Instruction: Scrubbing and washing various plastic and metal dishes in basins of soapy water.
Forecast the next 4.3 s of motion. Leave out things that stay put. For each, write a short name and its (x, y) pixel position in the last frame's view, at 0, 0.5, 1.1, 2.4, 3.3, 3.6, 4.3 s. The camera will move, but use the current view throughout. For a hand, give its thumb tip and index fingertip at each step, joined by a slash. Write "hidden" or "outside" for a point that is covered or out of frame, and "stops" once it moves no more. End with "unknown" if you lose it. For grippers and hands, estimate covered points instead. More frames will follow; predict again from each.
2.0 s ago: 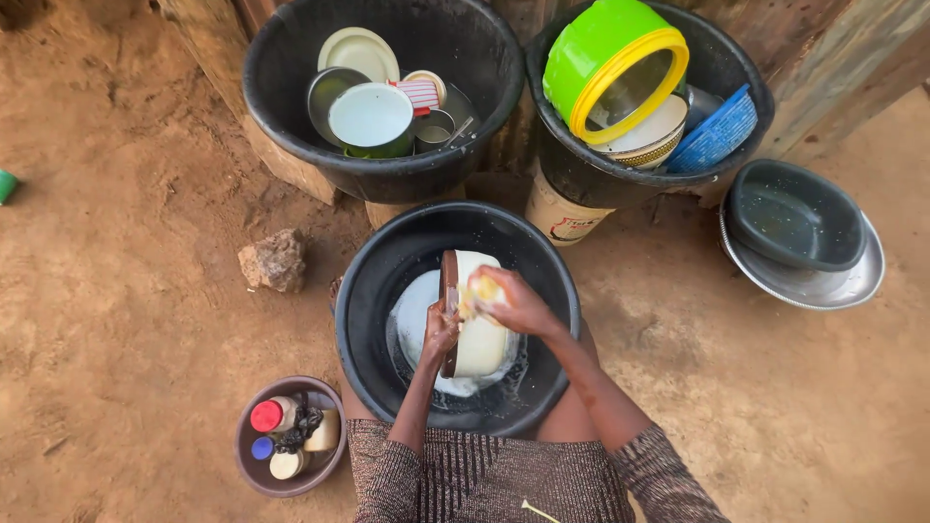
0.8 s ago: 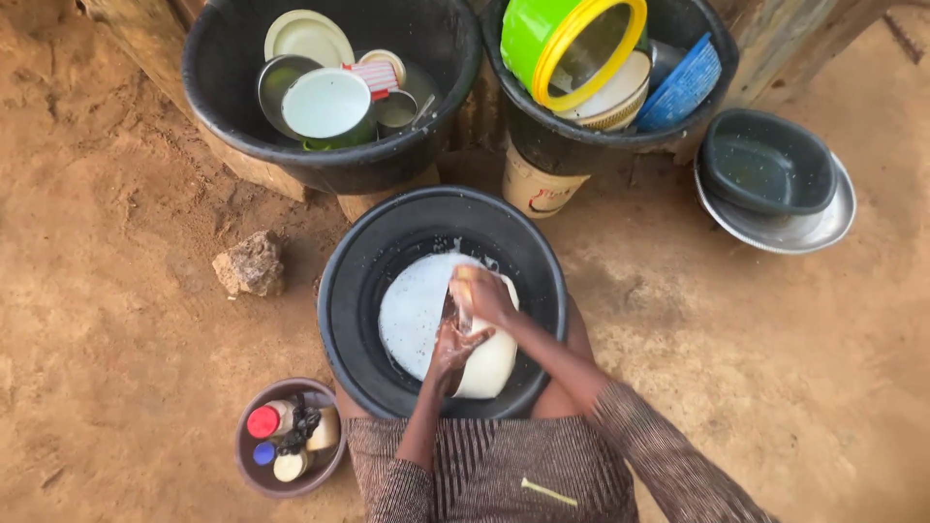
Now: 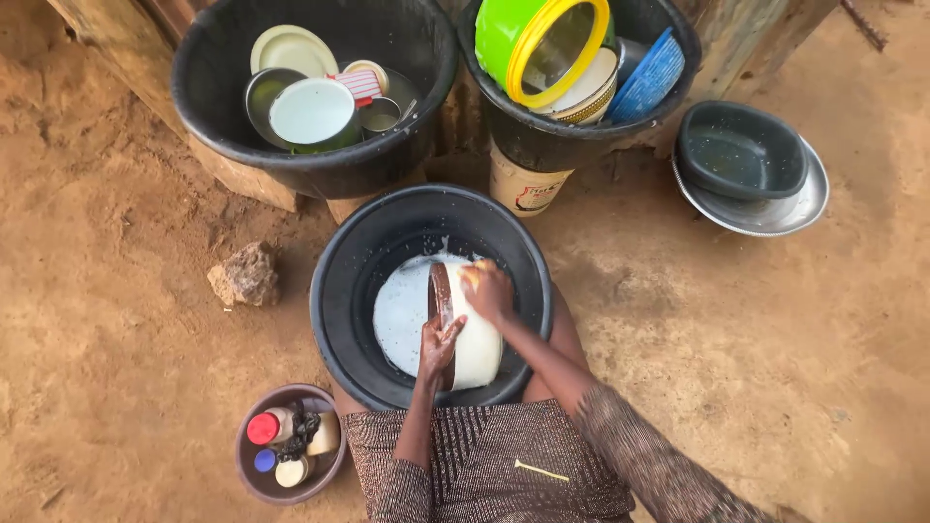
cream food warmer bowl with brown rim: (466, 325) (465, 316) (462, 323) (474, 299) (474, 333) (471, 319) (475, 309)
yellow scrubbing sponge: (475, 272) (475, 259) (479, 279) (451, 233) (455, 289) (455, 273) (468, 248)
left hand: (466, 319)/(466, 320) (444, 295)/(449, 304) (451, 289)/(450, 295) (481, 306)/(470, 289) (460, 306)/(462, 300) (471, 341)/(460, 323) (479, 307)/(472, 302)
right hand: (462, 281)/(462, 270) (466, 272)/(466, 259) (483, 287)/(473, 276) (453, 234)/(459, 228) (454, 297)/(457, 280) (450, 283)/(445, 260) (461, 250)/(466, 243)

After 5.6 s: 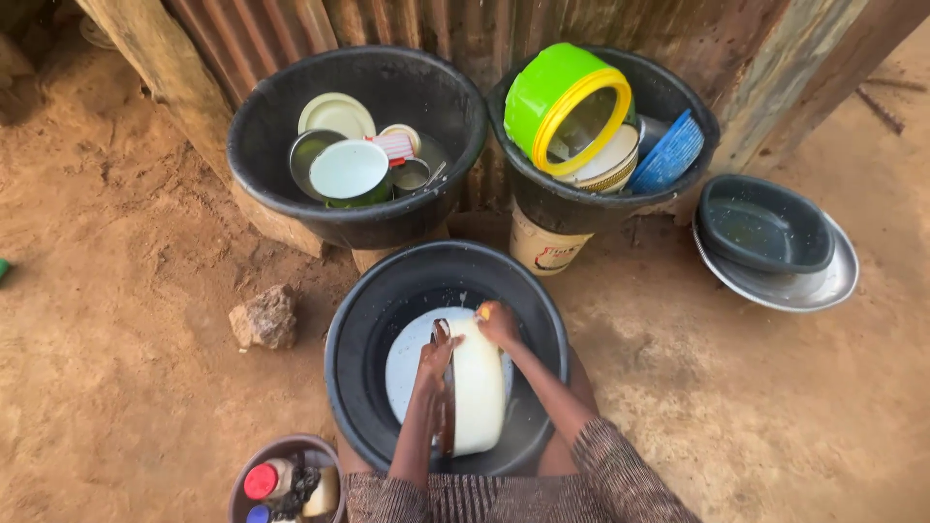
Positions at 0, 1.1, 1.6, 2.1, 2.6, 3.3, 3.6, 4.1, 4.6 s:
cream food warmer bowl with brown rim: (469, 385) (444, 336) (448, 337) (451, 349) (455, 375) (460, 357) (437, 343) (459, 346) (440, 335)
yellow scrubbing sponge: (482, 312) (465, 320) (442, 331) (433, 326) (453, 307) (481, 283) (493, 331) (496, 298) (497, 372)
left hand: (462, 336)/(450, 333) (437, 325)/(433, 320) (435, 328)/(430, 314) (441, 346)/(440, 331) (447, 354)/(445, 353) (412, 354)/(423, 346) (397, 350)/(403, 335) (427, 349)/(433, 342) (462, 340)/(446, 333)
right hand: (476, 317)/(477, 314) (472, 339)/(463, 332) (440, 341)/(425, 319) (424, 324)/(421, 311) (446, 314)/(448, 305) (475, 275)/(472, 282) (486, 336)/(487, 323) (486, 288)/(484, 273) (476, 414)/(482, 375)

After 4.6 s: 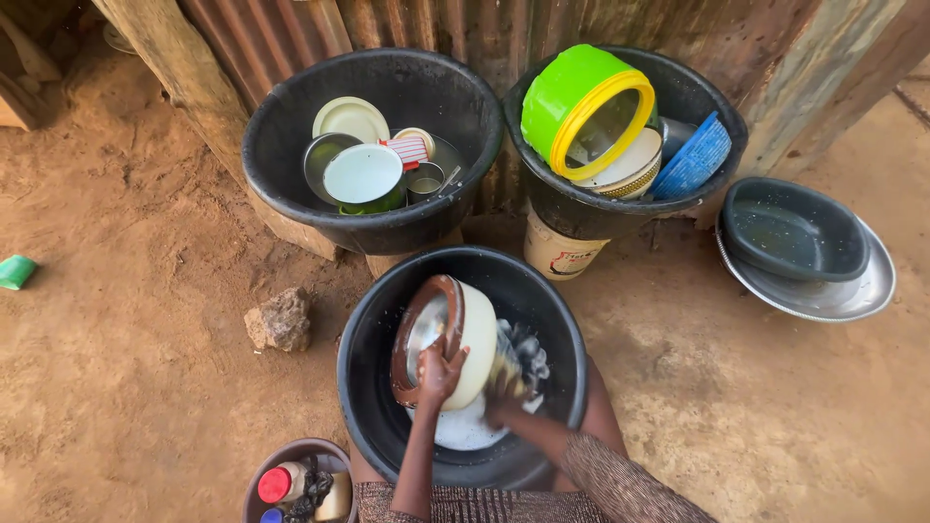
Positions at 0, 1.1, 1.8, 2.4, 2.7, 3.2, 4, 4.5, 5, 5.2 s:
yellow scrubbing sponge: (503, 381) (439, 324) (461, 344) (421, 342) (466, 339) (421, 331) (438, 303) (478, 321) (428, 295) (414, 331)
left hand: (466, 348)/(451, 341) (439, 319)/(447, 307) (406, 354)/(390, 333) (406, 350)/(390, 341) (404, 364)/(386, 345) (401, 353)/(387, 339) stops
right hand: (480, 423)/(488, 383) (433, 302)/(432, 306) (440, 377)/(430, 372) (425, 361)/(418, 352) (457, 364)/(463, 343) (415, 350)/(415, 337) (441, 320)/(438, 314) (483, 330)/(475, 308) (424, 314)/(426, 312) (412, 322)/(408, 320)

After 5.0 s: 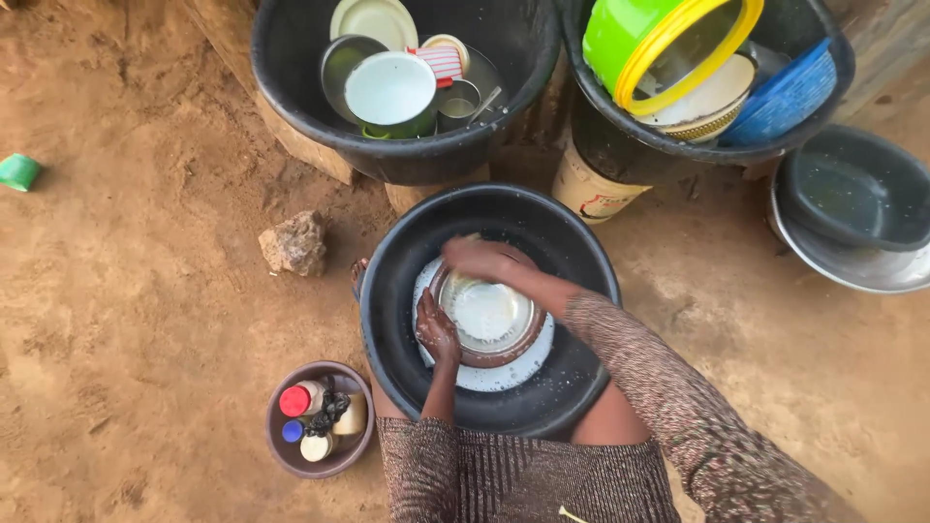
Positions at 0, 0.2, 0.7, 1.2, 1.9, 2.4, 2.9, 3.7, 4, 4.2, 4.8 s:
cream food warmer bowl with brown rim: (488, 305) (488, 308) (487, 312) (499, 299) (498, 300) (498, 302) (499, 300) (498, 299) (503, 304) (502, 302) (507, 290)
yellow scrubbing sponge: (465, 244) (448, 282) (476, 355) (447, 296) (508, 275) (497, 270) (474, 276) (496, 345) (530, 371) (516, 390) (516, 390)
left hand: (435, 309)/(424, 287) (436, 310)/(425, 289) (435, 306)/(419, 295) (433, 302)/(438, 288) (451, 307)/(432, 294) (452, 315)/(433, 292) (453, 312)/(434, 291) (451, 302)/(435, 291) (460, 304)/(444, 293) (460, 303)/(445, 294) (419, 294)/(447, 298)
right hand: (459, 264)/(461, 262) (447, 274)/(443, 270) (496, 371)/(495, 363) (445, 309)/(452, 286) (506, 314)/(494, 281) (484, 298)/(475, 286) (474, 300)/(464, 285) (515, 357)/(496, 340) (539, 377)/(528, 365) (527, 379)/(508, 355) (490, 336)/(493, 328)

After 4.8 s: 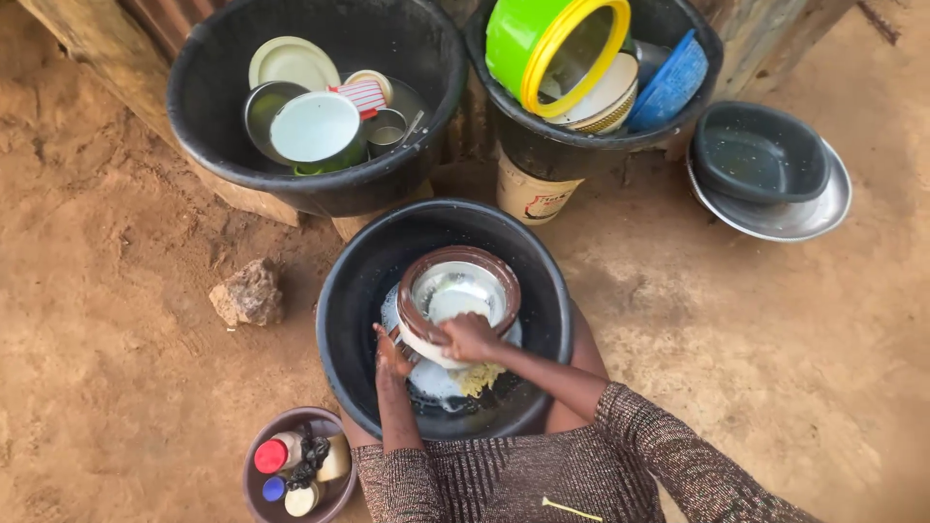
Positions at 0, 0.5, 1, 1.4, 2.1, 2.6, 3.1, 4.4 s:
cream food warmer bowl with brown rim: (458, 304) (453, 319) (444, 290) (441, 274) outside (629, 6) stops
yellow scrubbing sponge: (477, 378) (477, 378) (477, 378) (477, 378) (477, 378) (477, 378) (477, 378) (452, 427)
left hand: (374, 323)/(405, 323) (409, 339)/(424, 334) (381, 308)/(402, 293) (387, 294)/(407, 287) (426, 389)/(412, 384) (422, 394)/(409, 391) (427, 368)/(429, 369) (333, 182)/(332, 175)
right hand: (444, 350)/(446, 341) (498, 294)/(486, 286) (535, 269)/(502, 259) (547, 290)/(511, 268) outside (631, 60)/(618, 54) (458, 386)/(438, 342) (458, 431)/(449, 426)

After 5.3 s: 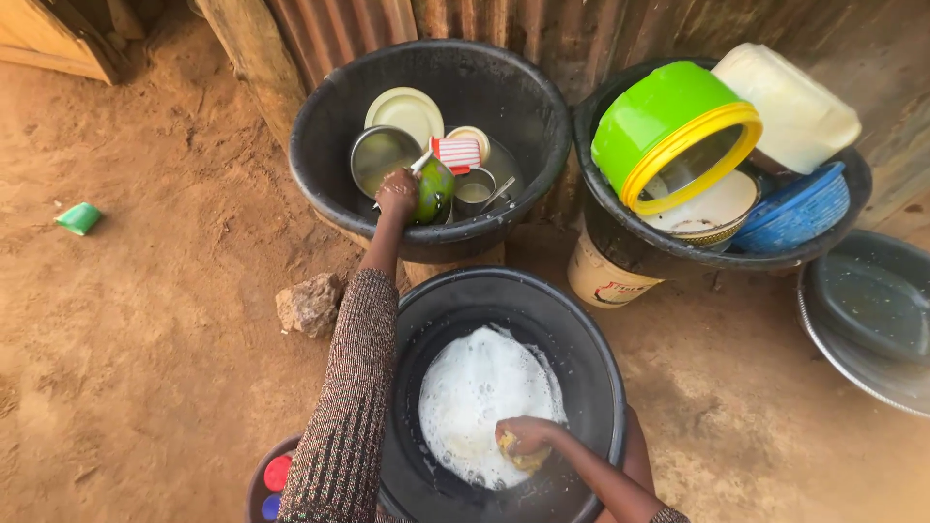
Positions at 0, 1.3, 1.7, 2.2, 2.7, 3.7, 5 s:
yellow scrubbing sponge: (520, 449) (516, 473) (504, 429) (505, 330) (495, 320) (506, 362) (477, 400)
small green enamel pot with white interior: (427, 189) (470, 291) (489, 372) (476, 357) (479, 354) (474, 315) (474, 338)
left hand: (417, 180)/(416, 183) (420, 274)/(441, 277) (462, 355)/(466, 359) (481, 354)/(478, 365) (479, 347)/(475, 357) (421, 335)/(437, 316) (427, 336)/(445, 323)
right hand: (512, 454)/(499, 436) (510, 480)/(497, 467) (507, 453)/(495, 412) (494, 318)/(507, 308) (484, 317)/(497, 302) (507, 353)/(518, 331) (468, 405)/(478, 383)

